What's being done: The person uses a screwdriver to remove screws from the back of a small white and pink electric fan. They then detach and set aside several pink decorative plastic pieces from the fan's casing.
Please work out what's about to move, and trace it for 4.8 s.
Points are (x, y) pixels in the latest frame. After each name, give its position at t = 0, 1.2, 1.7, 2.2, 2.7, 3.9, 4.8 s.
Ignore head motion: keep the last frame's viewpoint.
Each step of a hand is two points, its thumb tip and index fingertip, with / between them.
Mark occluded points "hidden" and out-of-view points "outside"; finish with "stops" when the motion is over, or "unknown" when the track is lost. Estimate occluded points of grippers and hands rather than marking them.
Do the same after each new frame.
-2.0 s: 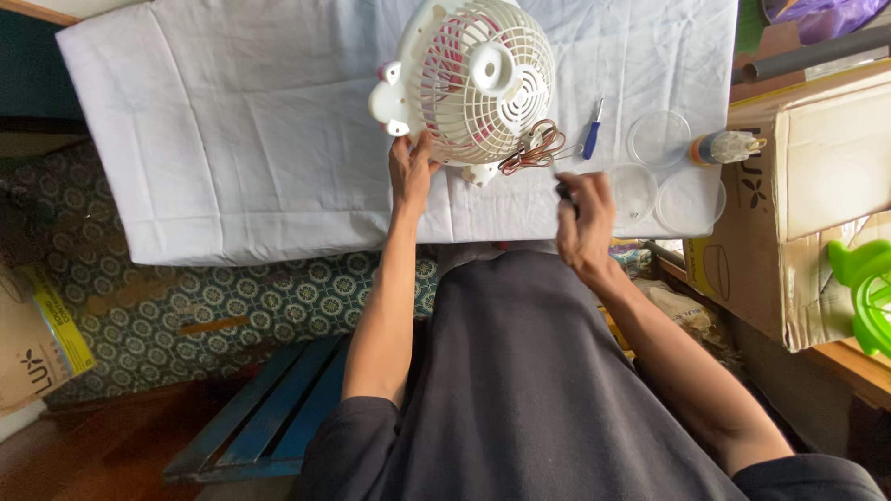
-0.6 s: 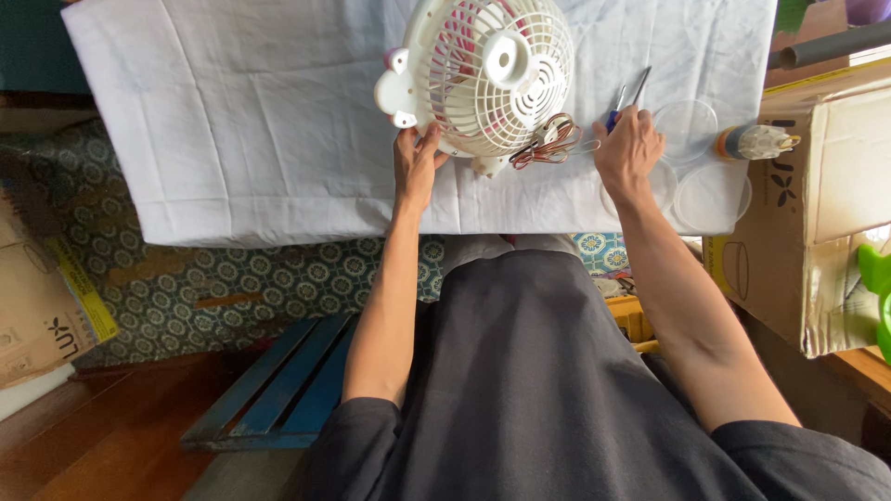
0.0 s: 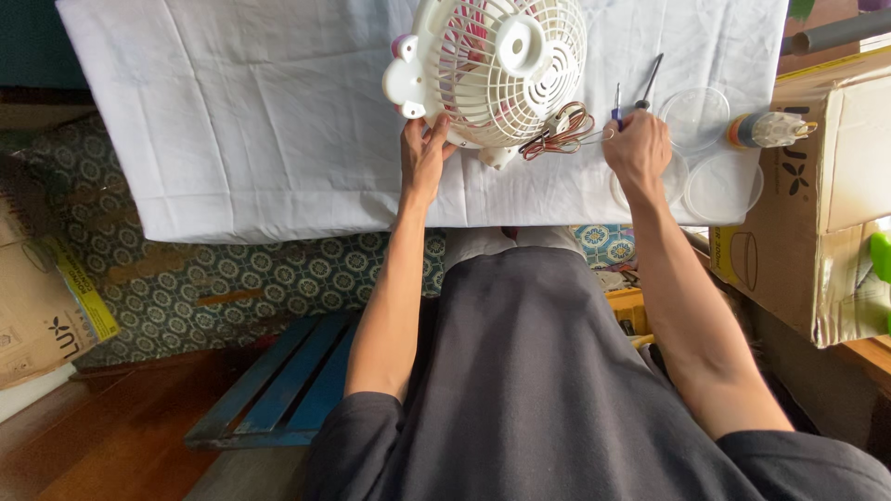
small blue-handled screwdriver: (618, 116) (487, 165) (484, 165) (480, 166) (472, 163) stops
right hand: (612, 124)/(622, 130) (501, 166)/(502, 166) (497, 165)/(496, 170) (490, 160)/(486, 178) (475, 161)/(477, 166) (468, 166)/(480, 168) (468, 161)/(471, 156)

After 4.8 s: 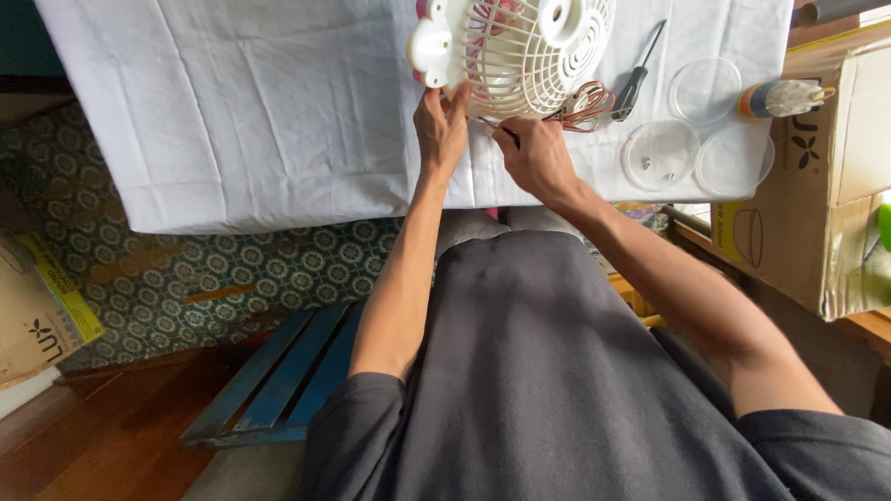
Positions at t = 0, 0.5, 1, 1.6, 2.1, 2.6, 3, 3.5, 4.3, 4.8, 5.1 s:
small white and pink electric fan: (525, 40) (523, 40) (525, 41) (529, 41) (527, 41) (524, 41) (521, 42) (507, 41) (503, 40) (514, 26) (512, 22)
small blue-handled screwdriver: (504, 131) (507, 133) (507, 138) (506, 134) (500, 131) (504, 129) (504, 127) (502, 124) (577, 153) (638, 74) (640, 61)
left hand: (468, 83)/(456, 77) (467, 85)/(455, 75) (469, 87)/(456, 77) (469, 84)/(457, 80) (468, 81)/(455, 76) (466, 79)/(453, 74) (467, 77)/(454, 77) (466, 74)/(458, 77) (451, 73)/(457, 75) (461, 70)/(462, 64) (459, 67)/(462, 60)
right hand: (497, 133)/(499, 128) (512, 127)/(497, 133) (513, 130)/(495, 147) (502, 135)/(514, 148) (494, 139)/(511, 144) (498, 139)/(523, 141) (505, 136)/(530, 136) (497, 131)/(517, 125) (580, 156)/(578, 156) (630, 81)/(641, 84) (633, 70)/(650, 65)

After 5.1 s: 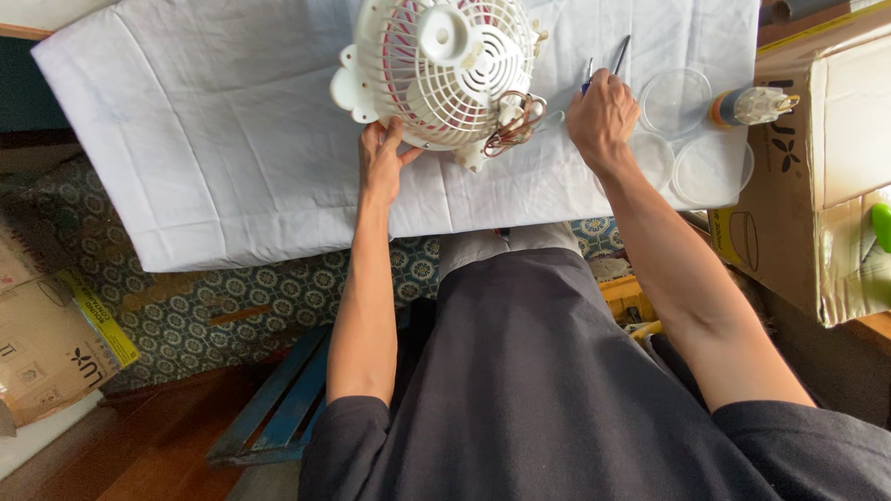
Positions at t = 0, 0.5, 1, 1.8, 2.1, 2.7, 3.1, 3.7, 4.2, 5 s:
small white and pink electric fan: (444, 68) (433, 56) (431, 53) (440, 60) (442, 60) (429, 70) (430, 71) (433, 69) (437, 54) (443, 46)
small blue-handled screwdriver: (585, 86) (572, 86) (570, 88) (564, 114) (548, 138) (506, 166) (493, 168) (523, 159) (578, 83) (580, 88)
right hand: (579, 95)/(596, 88) (571, 95)/(595, 79) (567, 99)/(595, 73) (563, 118)/(578, 103) (555, 142)/(556, 135) (515, 171)/(516, 165) (504, 172)/(505, 160) (535, 160)/(537, 152) (577, 87)/(586, 89) (567, 84)/(579, 83)

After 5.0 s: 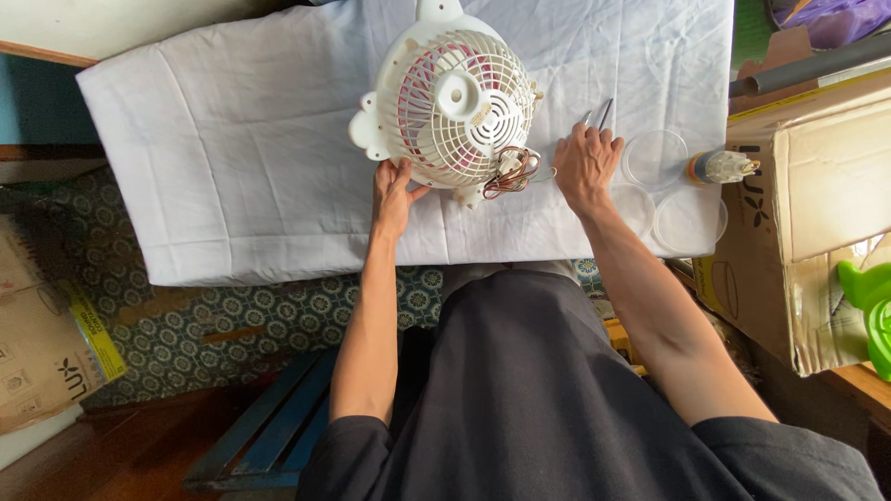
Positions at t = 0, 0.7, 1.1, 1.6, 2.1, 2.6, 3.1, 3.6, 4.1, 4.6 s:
small white and pink electric fan: (454, 103) (450, 112) (448, 117) (446, 118) (456, 121) (458, 124) stops
black-handled screwdriver: (599, 134) (609, 147) (556, 218) (517, 218) (513, 208) (503, 208) (495, 210) stops
right hand: (564, 142)/(575, 142) (596, 163)/(622, 144) (569, 233)/(562, 213) (530, 226)/(526, 213) (517, 215)/(528, 198) (503, 207)/(509, 216) (496, 220)/(496, 210) (483, 222)/(487, 207) (482, 221)/(500, 208) (490, 211)/(505, 187)

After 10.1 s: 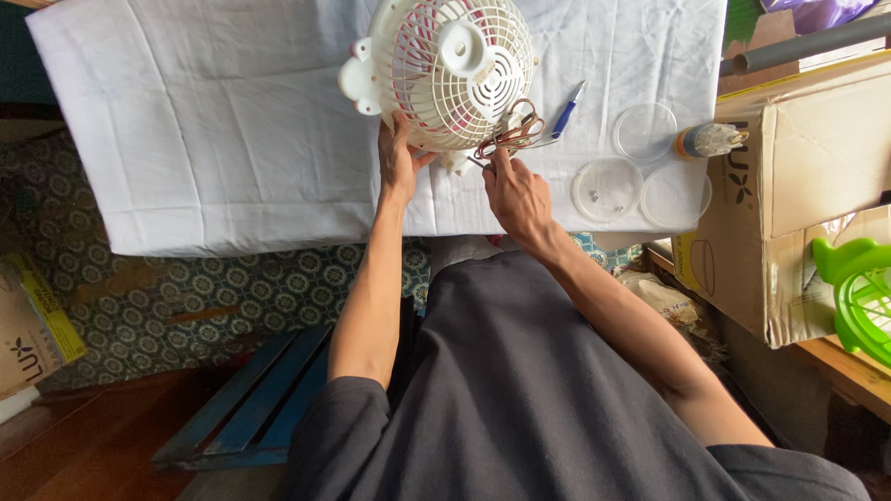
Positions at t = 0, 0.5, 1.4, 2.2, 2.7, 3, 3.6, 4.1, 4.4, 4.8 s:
black-handled screwdriver: (489, 170) (488, 171) (486, 172) (487, 170) (495, 168) (496, 166) (572, 174) (603, 133) (600, 120) (596, 119)
right hand: (485, 174)/(498, 162) (485, 171)/(496, 159) (477, 185)/(495, 157) (479, 178)/(500, 181) (493, 180)/(505, 167) (492, 168)/(507, 165) (583, 180)/(587, 165) (596, 142)/(606, 143) (592, 129)/(606, 128) (582, 129)/(613, 118)

